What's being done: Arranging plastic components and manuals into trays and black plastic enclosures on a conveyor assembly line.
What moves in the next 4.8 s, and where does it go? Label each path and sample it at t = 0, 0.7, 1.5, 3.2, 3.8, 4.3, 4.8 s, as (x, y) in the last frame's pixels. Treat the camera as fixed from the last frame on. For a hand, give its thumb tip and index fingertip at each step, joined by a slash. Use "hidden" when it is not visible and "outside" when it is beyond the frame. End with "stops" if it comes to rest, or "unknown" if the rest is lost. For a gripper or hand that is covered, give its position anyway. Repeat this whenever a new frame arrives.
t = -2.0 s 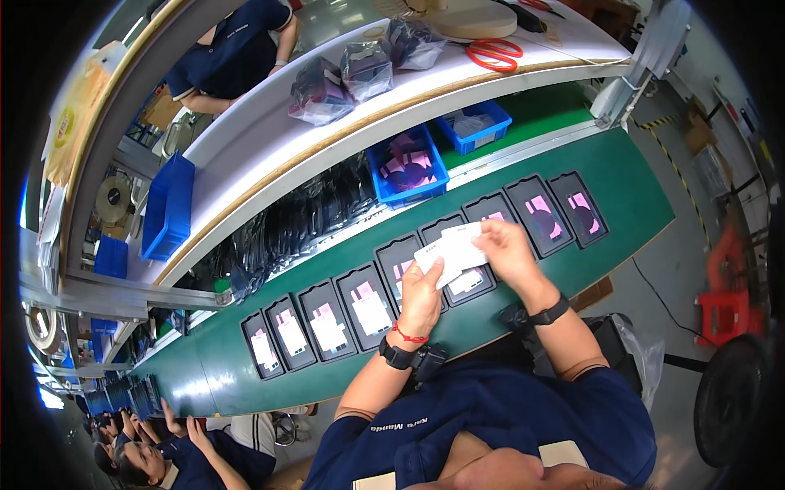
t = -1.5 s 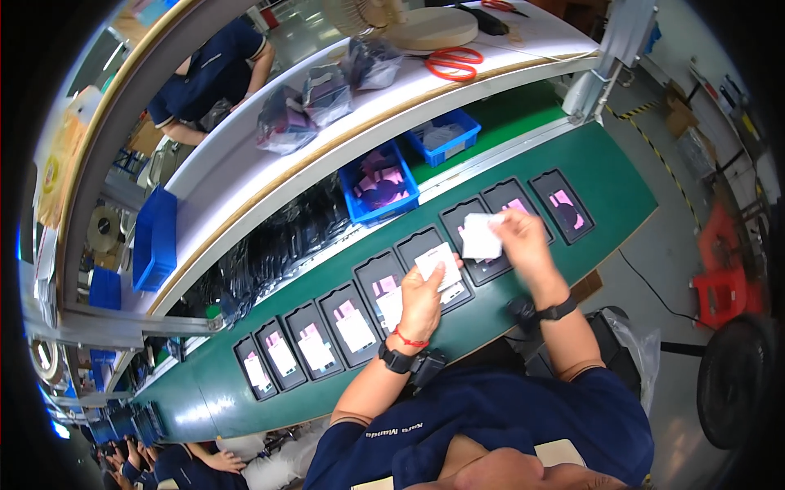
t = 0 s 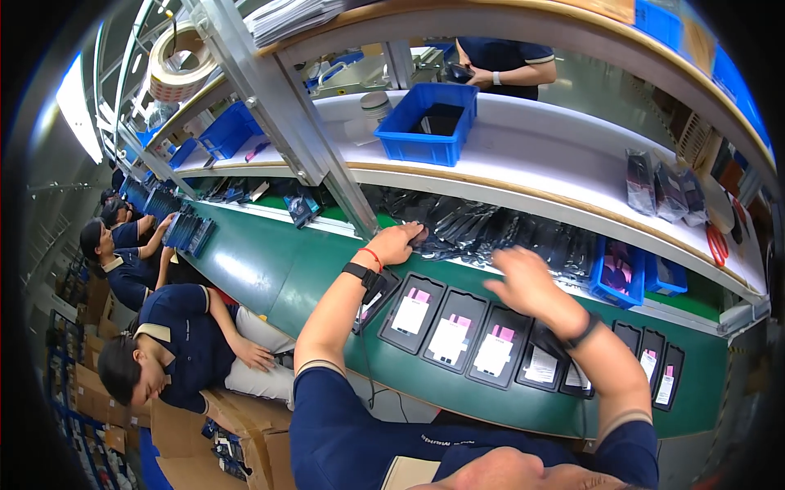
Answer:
black plastic tray: (412, 314) (412, 314) (412, 314) (412, 314) (412, 314) (357, 301) (300, 284)
black plastic tray: (455, 330) (455, 330) (455, 330) (455, 330) (455, 330) (391, 311) (351, 289)
black plastic tray: (499, 345) (499, 345) (499, 345) (499, 345) (506, 337) (432, 317) (392, 301)
black plastic tray: (542, 360) (542, 360) (542, 360) (542, 360) (542, 360) (480, 327) (438, 309)
shiny anti-static bag with part: (423, 235) (375, 292) (385, 303) (385, 303) hidden hidden hidden
shiny anti-static bag with part: hidden (420, 266) (415, 312) (415, 312) (415, 312) (358, 299) (300, 283)
shiny anti-static bag with part: hidden hidden (453, 231) (457, 330) (457, 330) (392, 310) (352, 288)
shiny anti-static bag with part: hidden hidden hidden (433, 228) (508, 335) (434, 314) (392, 300)
shiny anti-static bag with part: hidden hidden hidden (474, 218) (560, 321) (483, 323) (439, 308)
left hand: (409, 247)/(421, 225) (372, 343)/(374, 300) (446, 241)/(461, 219) (420, 229)/(425, 216) (499, 374)/(505, 344) (443, 366)/(439, 331) (412, 272)/(422, 243)
right hand: (495, 286)/(502, 266) (428, 279)/(418, 263) (458, 242)/(464, 198) (462, 233)/(468, 217) (555, 345)/(550, 323) (447, 378)/(464, 331) (461, 232)/(464, 201)

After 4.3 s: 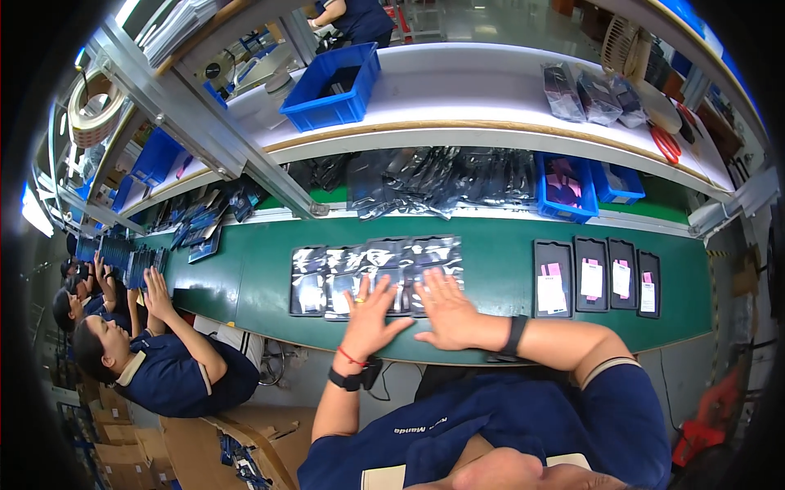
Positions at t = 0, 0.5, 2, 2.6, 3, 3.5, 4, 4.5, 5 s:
black plastic tray: (309, 282) (253, 282) hidden hidden hidden hidden hidden hidden hidden
black plastic tray: (345, 283) (303, 271) (303, 271) (303, 271) (303, 271) (303, 271) (303, 271) (303, 271) hidden
black plastic tray: (385, 277) (339, 272) stops
black plastic tray: (435, 274) (382, 268) stops
black plastic tray: (552, 278) (552, 278) (452, 262) (429, 266) stops
black plastic tray: (591, 274) (591, 274) (500, 262) (477, 268) stops
black plastic tray: (621, 273) (621, 273) (621, 273) (621, 273) (621, 273) (526, 277) (522, 270) stops
black plastic tray: (648, 284) (648, 284) (648, 284) (623, 278) (565, 269) (562, 296) (562, 296) (571, 279) (568, 276)
shiny anti-static bag with part: (309, 279) (252, 281) hidden hidden hidden hidden hidden hidden hidden
shiny anti-static bag with part: (345, 281) (303, 270) (303, 270) (303, 270) (303, 270) (303, 270) (303, 270) (303, 270) hidden
shiny anti-static bag with part: (385, 273) (339, 272) stops
shiny anti-static bag with part: (435, 269) (382, 268) stops
shiny anti-static bag with part: hidden hidden (452, 257) (429, 266) stops
shiny anti-static bag with part: hidden hidden (499, 258) (477, 268) stops
shiny anti-static bag with part: hidden hidden hidden (399, 185) (374, 194) (522, 275) stops
shiny anti-static bag with part: hidden hidden hidden hidden hidden (418, 189) (425, 193) (572, 276) (567, 275)
left hand: (411, 323)/(397, 289) (355, 239)/(358, 208) (460, 266)/(454, 240) (398, 193)/(411, 161) (408, 189)/(411, 179) (530, 310)/(526, 275) (489, 304)/(490, 280) (350, 84)/(333, 67) (366, 81)/(349, 74)
right hand: (418, 334)/(421, 283) (395, 187)/(391, 157) (492, 310)/(496, 276) (603, 300)/(618, 268) (542, 298)/(559, 263) (425, 206)/(431, 179) (437, 192)/(429, 189) (582, 304)/(579, 283) (569, 309)/(568, 288)

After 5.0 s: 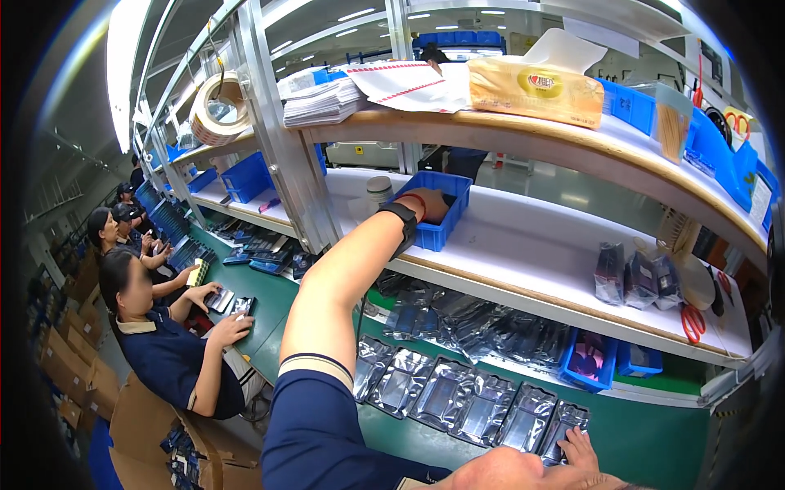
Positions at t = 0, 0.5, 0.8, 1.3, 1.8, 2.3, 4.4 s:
black plastic tray: (369, 367) (369, 367) (369, 367) (369, 367) (369, 367) (288, 319) (266, 319)
black plastic tray: (402, 381) (402, 381) (402, 381) (402, 381) (402, 381) (306, 328) (288, 327)
black plastic tray: (443, 393) (443, 393) (443, 393) (443, 393) (443, 393) (325, 337) (314, 340)
black plastic tray: (485, 408) (485, 408) (485, 408) (485, 408) (485, 408) (348, 347) (345, 355)
black plastic tray: (527, 419) (527, 419) (527, 419) (527, 419) (527, 419) (375, 362) (385, 377)
black plastic tray: (565, 434) (564, 434) (564, 435) (566, 435) (544, 427) (409, 376) hidden
shiny anti-static bag with part: (369, 367) (369, 367) (369, 367) (369, 367) (369, 367) (288, 319) (266, 319)
shiny anti-static bag with part: (402, 381) (402, 381) (402, 381) (402, 381) (402, 381) (307, 328) (288, 327)
shiny anti-static bag with part: (443, 393) (443, 393) (443, 393) (443, 393) (443, 393) (325, 337) (314, 340)
shiny anti-static bag with part: (485, 408) (485, 408) (485, 408) (485, 408) (485, 408) (348, 347) (345, 355)
shiny anti-static bag with part: (527, 419) (527, 419) (527, 419) (527, 419) (527, 419) (375, 362) (385, 377)
shiny anti-static bag with part: (565, 432) (564, 434) (564, 435) (567, 435) (546, 428) (409, 376) hidden
blue plastic bin with phone: (433, 209) (431, 209) (414, 226) (412, 227) (429, 219) stops
left hand: (450, 211)/(439, 196) (429, 242)/(416, 226) (424, 275)/(408, 262) (427, 282)/(412, 272) (406, 319)/(389, 279) (287, 331)/(277, 311) outside
right hand: (556, 463)/(562, 445) (557, 468)/(563, 444) (560, 466)/(563, 442) (564, 468)/(567, 443) (531, 464)/(546, 436) (389, 412)/(403, 392) outside

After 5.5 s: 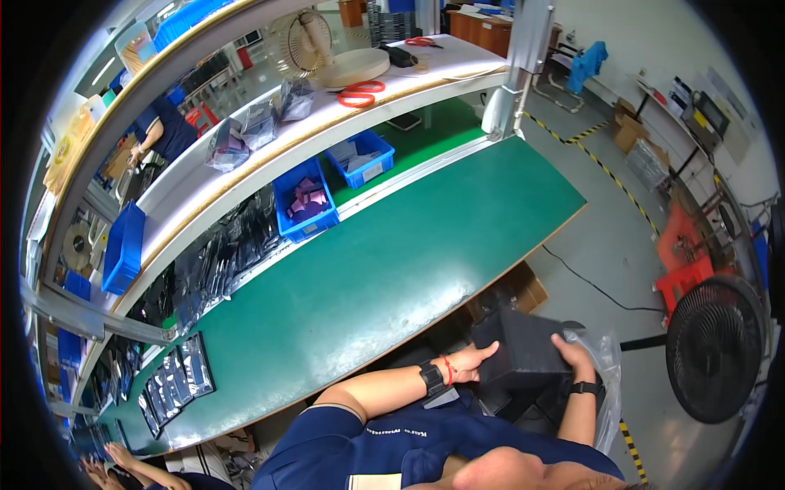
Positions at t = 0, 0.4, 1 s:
stack of black trays: (521, 350) (537, 237) (485, 169)
left hand: (498, 345)/(505, 350) (499, 252)/(500, 242) (480, 179)/(462, 192)
right hand: (552, 337)/(565, 347) (587, 216)/(606, 216) (471, 167)/(489, 149)

